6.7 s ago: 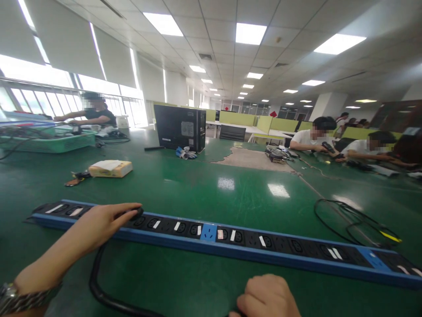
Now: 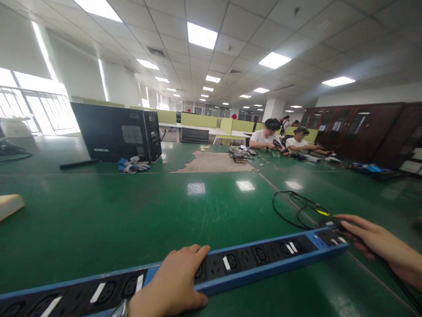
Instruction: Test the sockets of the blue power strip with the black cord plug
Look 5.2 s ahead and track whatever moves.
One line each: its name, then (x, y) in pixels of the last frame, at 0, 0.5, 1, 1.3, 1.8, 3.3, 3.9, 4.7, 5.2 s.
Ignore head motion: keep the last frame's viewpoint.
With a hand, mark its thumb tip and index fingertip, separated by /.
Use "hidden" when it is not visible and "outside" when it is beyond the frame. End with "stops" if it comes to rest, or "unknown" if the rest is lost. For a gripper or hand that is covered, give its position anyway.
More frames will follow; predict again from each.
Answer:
black power cord with plug: hidden (329, 234) (364, 271) (362, 271) (359, 270) (339, 237) (341, 237) (281, 251) (301, 277)

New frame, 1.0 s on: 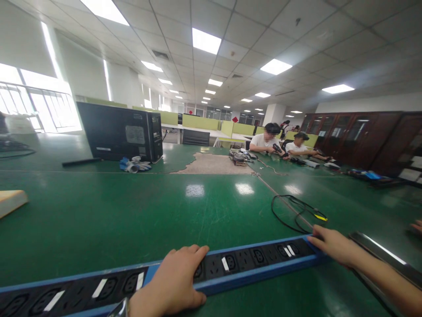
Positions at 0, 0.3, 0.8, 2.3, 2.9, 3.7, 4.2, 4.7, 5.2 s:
black power cord with plug: (359, 276) (358, 276) (356, 276) (336, 242) (338, 243) (278, 254) (297, 281) (300, 289) (296, 281)
right hand: (310, 236)/(316, 242) (308, 236)/(312, 240) (309, 234)/(314, 239) (299, 238)/(304, 243) (299, 238)/(304, 243) (268, 238)/(281, 250) (263, 243)/(273, 247) stops

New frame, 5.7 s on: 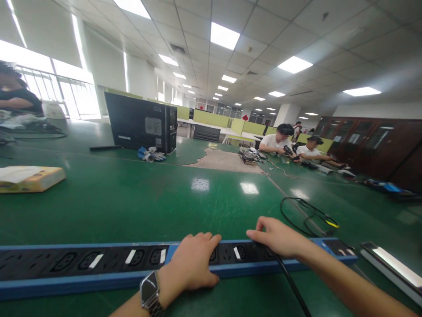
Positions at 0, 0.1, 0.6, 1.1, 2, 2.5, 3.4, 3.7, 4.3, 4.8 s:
black power cord with plug: (272, 253) (248, 251) (230, 256) (241, 277) (233, 265) (229, 258) (247, 224) (164, 236) (175, 256) (174, 255)
left hand: (216, 281)/(222, 241) (216, 281)/(222, 242) (215, 281)/(218, 249) (214, 279)/(218, 250) (211, 276)/(221, 245) (217, 253)/(208, 262) (254, 231)/(260, 249) (164, 235)/(165, 261) (178, 254)/(177, 282) (176, 249)/(169, 289)
right hand: (248, 230)/(257, 237) (235, 234)/(245, 242) (222, 234)/(231, 243) (220, 235)/(227, 238) (220, 239)/(224, 243) (241, 221)/(243, 233) unknown

